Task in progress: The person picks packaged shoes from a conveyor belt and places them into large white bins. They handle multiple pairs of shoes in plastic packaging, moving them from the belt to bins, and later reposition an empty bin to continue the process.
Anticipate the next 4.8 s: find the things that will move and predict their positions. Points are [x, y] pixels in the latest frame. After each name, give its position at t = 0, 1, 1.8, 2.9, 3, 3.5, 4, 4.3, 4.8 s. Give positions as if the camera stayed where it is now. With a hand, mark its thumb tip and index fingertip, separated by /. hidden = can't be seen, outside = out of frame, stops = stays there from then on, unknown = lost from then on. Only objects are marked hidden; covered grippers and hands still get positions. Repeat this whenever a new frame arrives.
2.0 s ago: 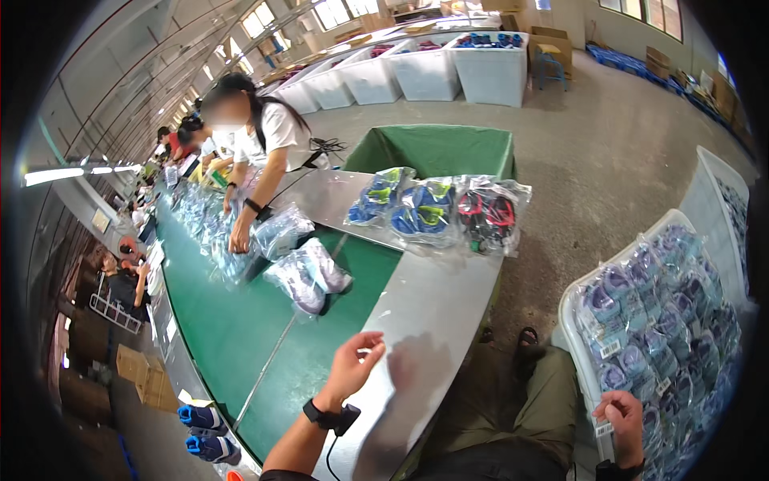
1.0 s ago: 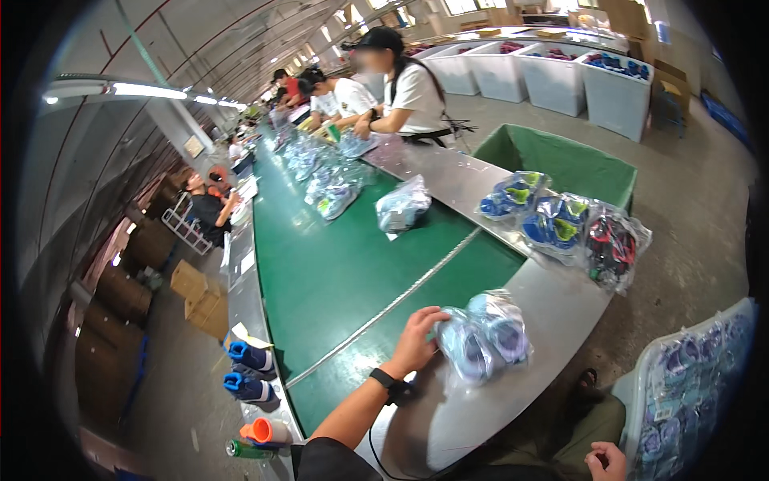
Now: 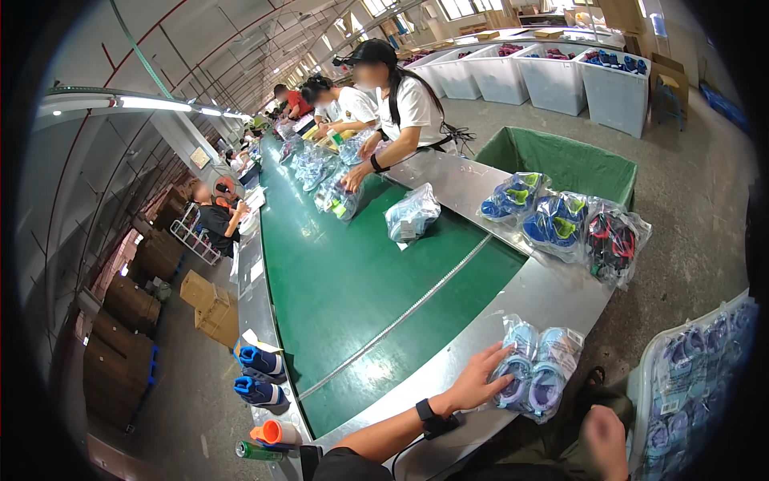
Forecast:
bagged pair of light blue and purple shoes: [537, 367] [610, 407] hidden hidden hidden hidden hidden hidden hidden
bagged pair of light blue and purple shoes: [412, 215] [412, 215] [412, 215] [412, 215] [412, 215] [412, 215] [443, 233] [449, 253] [430, 324]
left hand: [510, 378]/[514, 345] [535, 381]/[548, 372] [526, 362]/[531, 361] [523, 366]/[531, 361] [523, 376]/[530, 369] [482, 307]/[481, 299] [439, 245]/[429, 235] [453, 271]/[439, 259] [396, 316]/[414, 312]
right hand: [588, 428]/[595, 407] [620, 401]/[611, 390] unknown

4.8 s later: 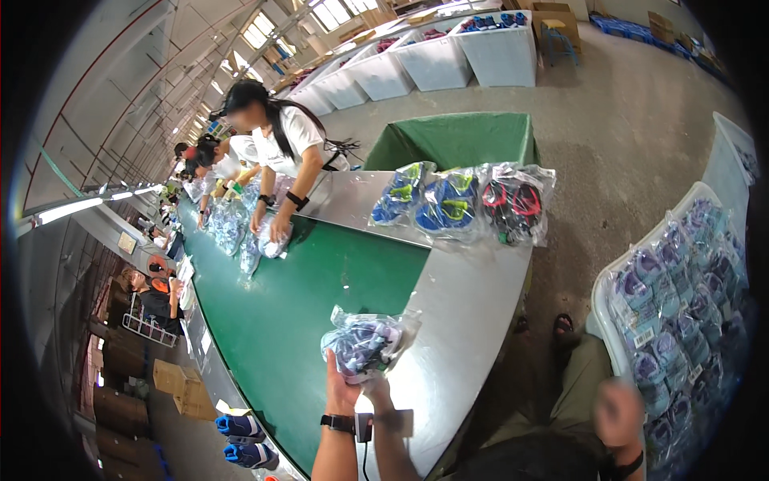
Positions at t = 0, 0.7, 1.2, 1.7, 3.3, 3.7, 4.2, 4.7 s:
bagged pair of light blue and purple shoes: [365, 343] [446, 364] [587, 398] hidden [676, 463] hidden hidden hidden
left hand: [326, 348]/[345, 338] [398, 367]/[418, 354] [551, 388]/[547, 354] [563, 398]/[573, 388] unknown
right hand: [604, 409]/[608, 390] [570, 418]/[573, 399] [597, 403]/[603, 370] unknown

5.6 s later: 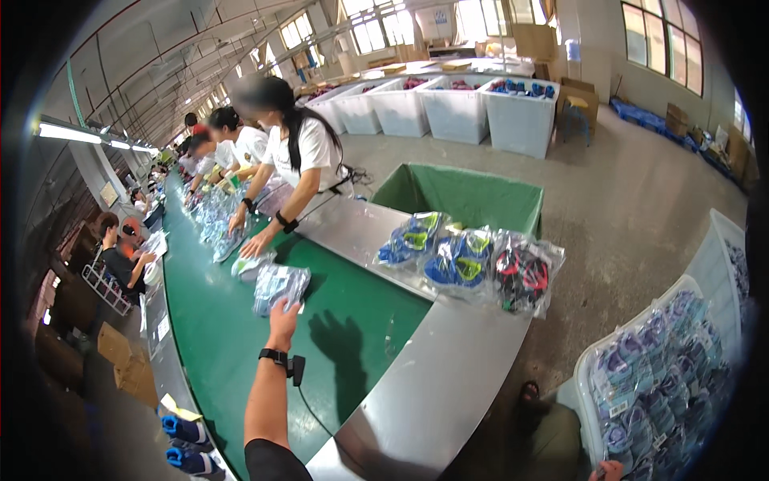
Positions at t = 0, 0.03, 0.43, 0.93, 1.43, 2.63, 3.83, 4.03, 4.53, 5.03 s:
bagged pair of light blue shoes with green tag: [281, 289] [281, 288] [284, 290] [293, 298] [309, 345] outside hidden hidden hidden hidden
left hand: [301, 307]/[289, 301] [298, 304]/[282, 296] [305, 306]/[281, 292] [320, 334]/[297, 312] [282, 358]/[291, 356] outside/[565, 466] [457, 392]/[461, 382] stops
right hand: [598, 470]/[605, 462] [597, 470]/[605, 462] [584, 480]/[591, 470] outside/[574, 473] [568, 475]/[573, 465] outside unknown

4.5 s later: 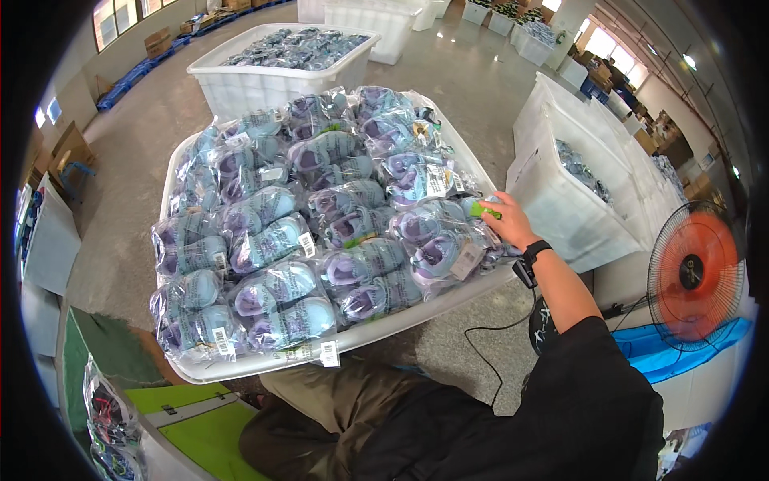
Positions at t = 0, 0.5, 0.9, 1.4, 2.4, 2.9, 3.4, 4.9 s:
right hand: [484, 216]/[482, 203] [472, 224]/[470, 209] [465, 201]/[462, 186] [424, 249]/[416, 231] [305, 349]/[290, 343] [310, 338]/[298, 332] [302, 339]/[293, 338] [297, 366]/[282, 360]

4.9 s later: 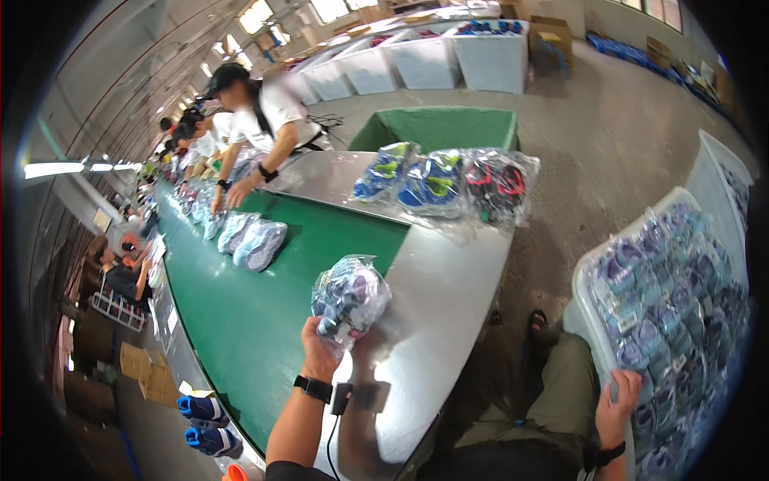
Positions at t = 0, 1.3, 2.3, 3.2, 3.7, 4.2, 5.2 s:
bagged pair of light blue and purple shoes: [351, 299] [575, 376] hidden hidden hidden hidden hidden
bagged pair of light blue shoes with green tag: [261, 243] [261, 243] [261, 243] [261, 243] [261, 243] [261, 243] [290, 266]
left hand: [319, 316]/[339, 305] [529, 409]/[536, 346] [518, 386]/[525, 373] [515, 382]/[522, 370] [521, 392]/[529, 380] [350, 308]/[354, 300] [322, 298]/[298, 282]
right hand: [609, 386]/[616, 373] [596, 390]/[578, 368] unknown

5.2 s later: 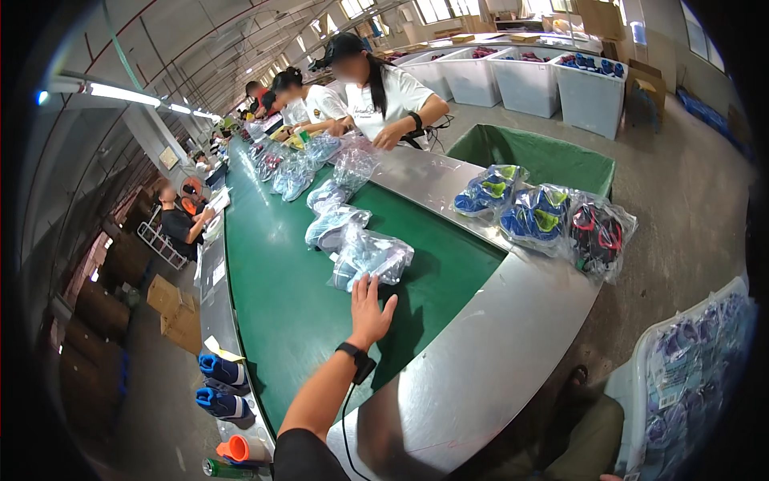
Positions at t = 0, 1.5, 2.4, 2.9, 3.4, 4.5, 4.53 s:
bagged pair of light blue shoes with green tag: [373, 259] [583, 416] [633, 469] [615, 471] outside hidden hidden
left hand: [393, 299]/[373, 277] [518, 415]/[537, 370] outside/[583, 426] outside/[580, 431] [562, 479]/[577, 429] [567, 477]/[583, 450] [567, 477]/[583, 451]
right hand: outside/[604, 477] outside/[591, 449] outside/[609, 460] outside/[596, 467] outside/[602, 463] unknown

